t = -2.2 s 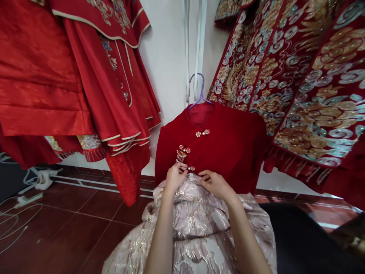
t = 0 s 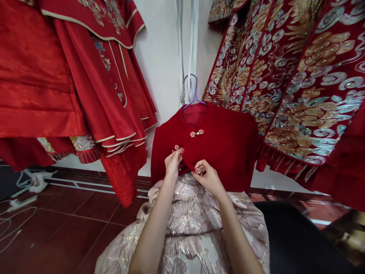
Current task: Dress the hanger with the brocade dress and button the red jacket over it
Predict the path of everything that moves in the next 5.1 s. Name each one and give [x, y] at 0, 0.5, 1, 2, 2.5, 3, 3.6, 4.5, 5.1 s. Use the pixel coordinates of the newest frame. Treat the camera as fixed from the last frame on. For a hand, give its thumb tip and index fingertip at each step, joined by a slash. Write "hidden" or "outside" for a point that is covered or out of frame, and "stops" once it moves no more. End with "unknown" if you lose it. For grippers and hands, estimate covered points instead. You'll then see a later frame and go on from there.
red velvet jacket: [205, 148] [207, 148] [209, 147] [200, 128] [202, 128] [160, 162] [163, 169] stops
pink and gold brocade dress: [188, 228] [188, 228] [188, 228] [188, 228] [188, 228] [188, 228] [189, 208] [192, 208] [197, 210]
left hand: [181, 150]/[182, 149] [198, 135]/[198, 133] [199, 133]/[201, 134] [169, 139]/[165, 129] unknown
right hand: [195, 173]/[196, 169] [201, 176]/[207, 177] [202, 176]/[205, 171] unknown

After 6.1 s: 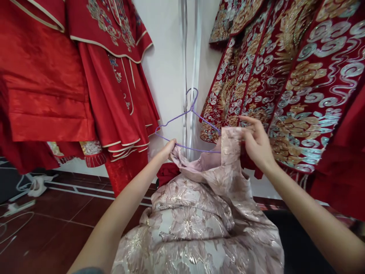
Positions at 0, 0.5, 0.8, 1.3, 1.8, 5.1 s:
pink and gold brocade dress: [198, 217] [197, 215] [198, 215] [198, 208] [199, 207] [198, 203]
purple hanger: [192, 123] [191, 123] [191, 121] [199, 118] stops
left hand: [176, 141]/[179, 146] [183, 142]/[188, 150] [181, 141]/[185, 148] [162, 145]/[164, 146] [175, 125]/[173, 124] unknown
right hand: [240, 133]/[238, 118] [218, 133]/[220, 120] [218, 128]/[217, 127] [226, 120]/[231, 123] [229, 117]/[232, 123] unknown

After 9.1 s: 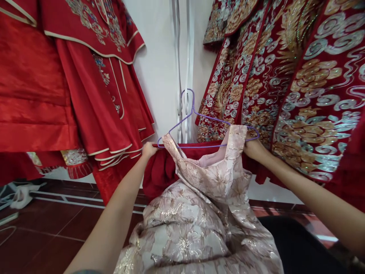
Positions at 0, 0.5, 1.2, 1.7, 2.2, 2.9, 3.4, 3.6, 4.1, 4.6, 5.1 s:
red velvet jacket: [191, 152] [203, 143] [204, 141] [199, 144] [195, 145] [202, 154] [204, 151] [205, 149] [202, 155] stops
left hand: [160, 148]/[158, 147] [163, 133]/[163, 132] [160, 138]/[159, 132] [160, 139]/[157, 133] [145, 137]/[145, 135] [192, 151]/[193, 153] [191, 152]/[191, 150] [194, 152]/[193, 151] [192, 154]/[194, 152] [196, 152]/[195, 151] [196, 151]/[196, 153]

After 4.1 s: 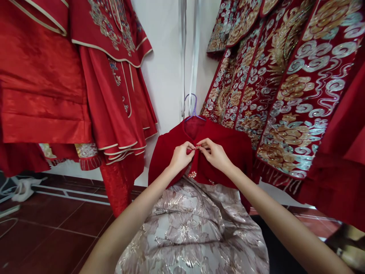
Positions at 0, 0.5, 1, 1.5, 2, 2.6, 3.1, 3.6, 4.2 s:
red velvet jacket: [202, 152] [204, 153] [204, 153] [204, 154] [205, 153] [204, 155] [201, 160] [202, 161] [201, 157]
left hand: [194, 150]/[196, 149] [197, 149]/[197, 148] [197, 148]/[197, 150] [202, 165]/[199, 171] [235, 175]/[233, 172] [249, 212]/[246, 212] [198, 174]/[193, 166] [185, 167]/[183, 166] [200, 178]/[202, 167]
right hand: [201, 148]/[198, 146] [201, 148]/[199, 144] [200, 148]/[202, 143] [216, 158]/[219, 152] [231, 151]/[233, 141] [224, 148]/[228, 139] [214, 161]/[213, 160] [193, 174]/[197, 168] [215, 164]/[212, 158]

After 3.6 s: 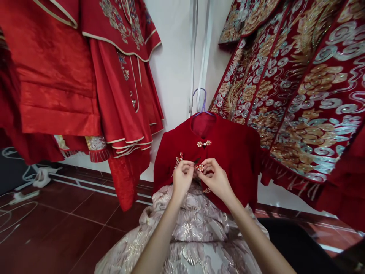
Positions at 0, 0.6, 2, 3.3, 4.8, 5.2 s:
left hand: [191, 164]/[189, 163] [206, 175]/[208, 165] [186, 159]/[185, 156] [193, 182]/[190, 178] stops
right hand: [198, 171]/[203, 165] [223, 162]/[219, 156] [189, 158]/[184, 155] [199, 181]/[201, 179] [197, 177]/[197, 176] [197, 177]/[196, 177]

